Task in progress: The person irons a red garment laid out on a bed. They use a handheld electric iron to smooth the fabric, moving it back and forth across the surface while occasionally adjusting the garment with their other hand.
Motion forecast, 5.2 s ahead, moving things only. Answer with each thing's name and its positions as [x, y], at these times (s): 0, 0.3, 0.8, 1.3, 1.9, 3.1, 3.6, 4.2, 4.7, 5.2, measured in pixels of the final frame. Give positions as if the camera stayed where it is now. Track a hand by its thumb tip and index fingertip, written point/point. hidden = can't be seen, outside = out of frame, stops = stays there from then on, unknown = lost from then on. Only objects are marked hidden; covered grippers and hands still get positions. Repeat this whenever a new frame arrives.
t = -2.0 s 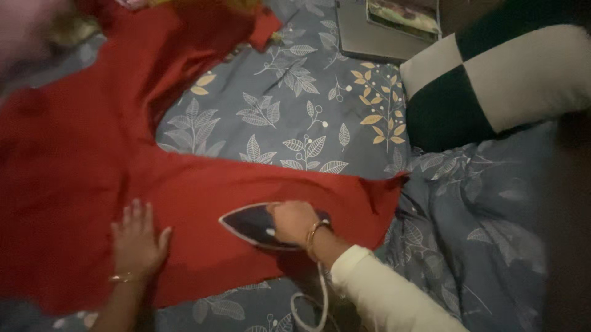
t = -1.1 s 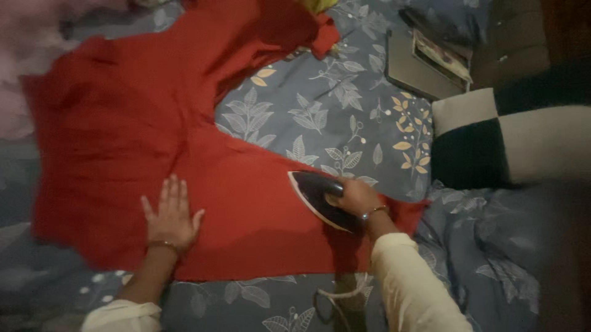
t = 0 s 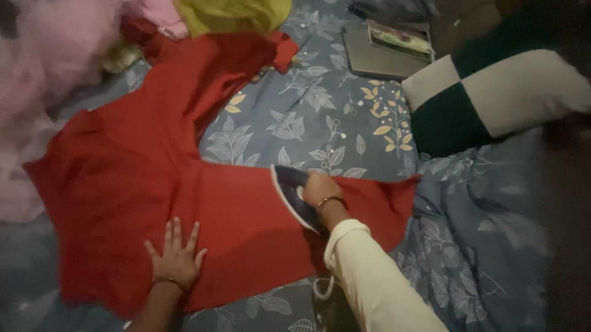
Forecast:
dark blue electric iron: [298, 196] [358, 221] [519, 269] [543, 290] [492, 259] [358, 209] [349, 207] [387, 201] [385, 211] [446, 226]
red trousers: [185, 180] [185, 180] [196, 167] [280, 143] [294, 155] [278, 167] [277, 168] [277, 164] [276, 162] [282, 160]
left hand: [204, 250]/[195, 223] [207, 247]/[195, 218] [328, 195]/[330, 172] [444, 125]/[450, 104] [324, 245]/[328, 225] [261, 266]/[257, 263] [231, 251]/[227, 249] [189, 197]/[160, 184] [310, 271]/[313, 256] [349, 245]/[349, 237]
right hand: [299, 188]/[309, 178] [362, 211]/[368, 205] [505, 267]/[511, 271] [503, 272]/[509, 274] [489, 257]/[497, 256] [361, 208]/[361, 191] [352, 203]/[350, 174] [392, 200]/[395, 171] [393, 205]/[393, 180] [453, 226]/[459, 199]

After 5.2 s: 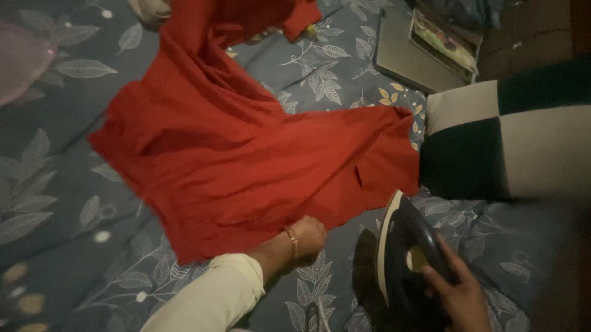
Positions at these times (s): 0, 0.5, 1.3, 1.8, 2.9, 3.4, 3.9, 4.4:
dark blue electric iron: [416, 263] [327, 229] [292, 224] [270, 180] [279, 224] [252, 185] [268, 238] [222, 189]
left hand: [306, 255]/[310, 245] [238, 278]/[253, 245] [183, 259]/[151, 231] [204, 239]/[168, 182] [189, 251]/[156, 183] stops
right hand: [423, 266]/[437, 236] [331, 226]/[332, 199] [292, 223]/[288, 192] [267, 176]/[264, 147] [278, 225]/[273, 194] [253, 182]/[246, 152] [266, 240]/[258, 209] [218, 184]/[209, 151]

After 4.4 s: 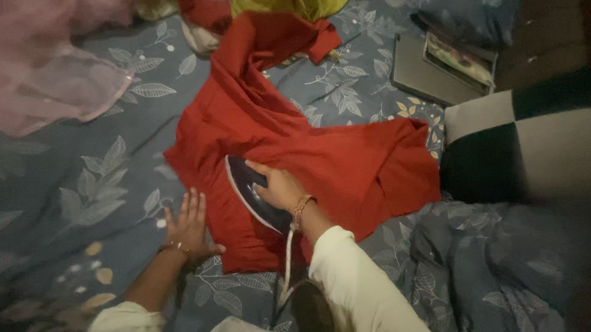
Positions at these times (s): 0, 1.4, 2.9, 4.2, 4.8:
dark blue electric iron: [259, 194] [282, 270] [327, 229] [303, 215] [281, 250]
left hand: [226, 252]/[201, 193] [219, 250]/[202, 194] [223, 248]/[200, 197] [230, 240]/[202, 196] [228, 242]/[200, 197]
right hand: [255, 189]/[248, 160] [289, 279]/[270, 259] [329, 230]/[330, 195] [306, 219]/[300, 190] [290, 260]/[274, 233]

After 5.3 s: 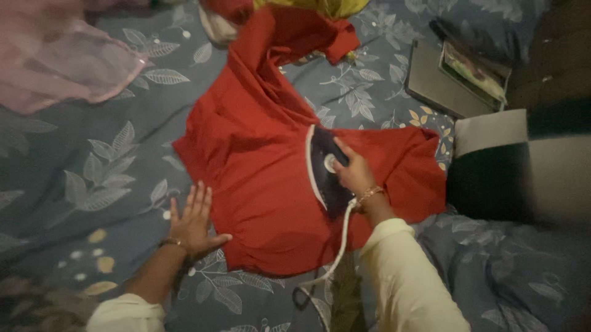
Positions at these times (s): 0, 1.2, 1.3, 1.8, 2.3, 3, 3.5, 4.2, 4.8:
dark blue electric iron: [330, 170] [350, 188] [356, 174] [369, 222] [337, 249] [304, 240] [295, 250] [292, 242] [352, 251]
left hand: [231, 237]/[208, 189] [235, 239]/[209, 189] [235, 240]/[210, 190] [233, 239]/[209, 190] [237, 259]/[223, 247] [232, 266]/[228, 257] [237, 267]/[226, 249] [238, 265]/[227, 250] [237, 262]/[225, 247]
right hand: [332, 165]/[335, 140] [356, 186]/[355, 159] [362, 172]/[363, 146] [367, 218]/[372, 194] [362, 257]/[354, 244] [330, 248]/[320, 232] [321, 256]/[311, 242] [317, 244]/[311, 230] [361, 253]/[367, 238]

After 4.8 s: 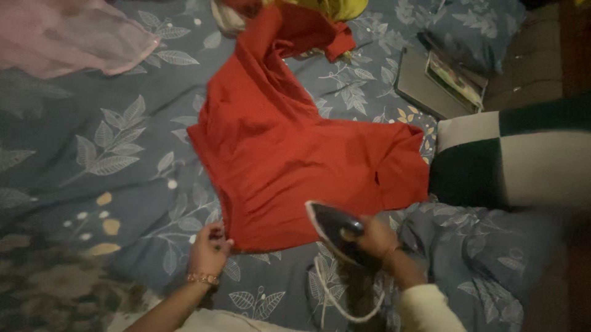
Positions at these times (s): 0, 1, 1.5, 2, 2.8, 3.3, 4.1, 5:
dark blue electric iron: [341, 234] [364, 188] [357, 255] [360, 254] [248, 234] [291, 185] [365, 263] [261, 161]
red trousers: [295, 141] [291, 151] [294, 158] [289, 166] [281, 166] [264, 171] [285, 169] [286, 164]
left hand: [232, 242]/[221, 228] [241, 227]/[227, 222] [260, 266]/[247, 251] [225, 212]/[209, 210] [171, 225]/[156, 219] [170, 227]/[145, 216] [253, 275]/[273, 257] [162, 228]/[167, 220]
right hand: [349, 235]/[355, 222] [367, 180]/[379, 180] [365, 252]/[369, 244] [364, 262]/[372, 251] [251, 235]/[237, 213] [293, 175]/[296, 153] [375, 263]/[385, 238] [262, 155]/[261, 129]

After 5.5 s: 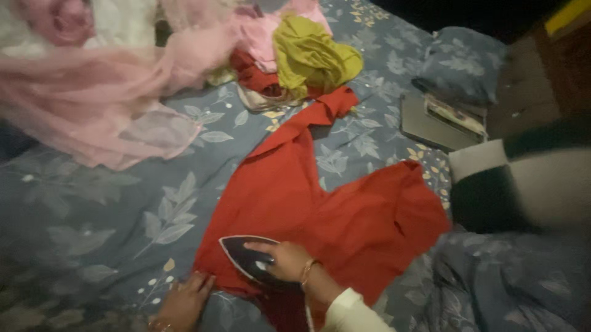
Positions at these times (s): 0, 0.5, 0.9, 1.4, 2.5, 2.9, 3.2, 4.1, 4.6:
dark blue electric iron: [259, 261] [371, 232] [350, 228] [393, 212] [357, 230] [334, 287] [343, 325] [322, 300] [344, 300]
left hand: [197, 300]/[210, 276] [198, 300]/[207, 275] [206, 275]/[201, 274] [207, 254]/[187, 234] [273, 317]/[279, 291] [265, 323]/[279, 300] [259, 321]/[278, 303] [253, 304]/[265, 285] [280, 331]/[293, 320]
right hand: [262, 260]/[250, 239] [372, 224]/[373, 201] [358, 225]/[351, 199] [393, 200]/[397, 179] [363, 226]/[356, 202] [333, 286]/[322, 260] [344, 326]/[331, 300] [324, 300]/[314, 269] [346, 305]/[344, 269]

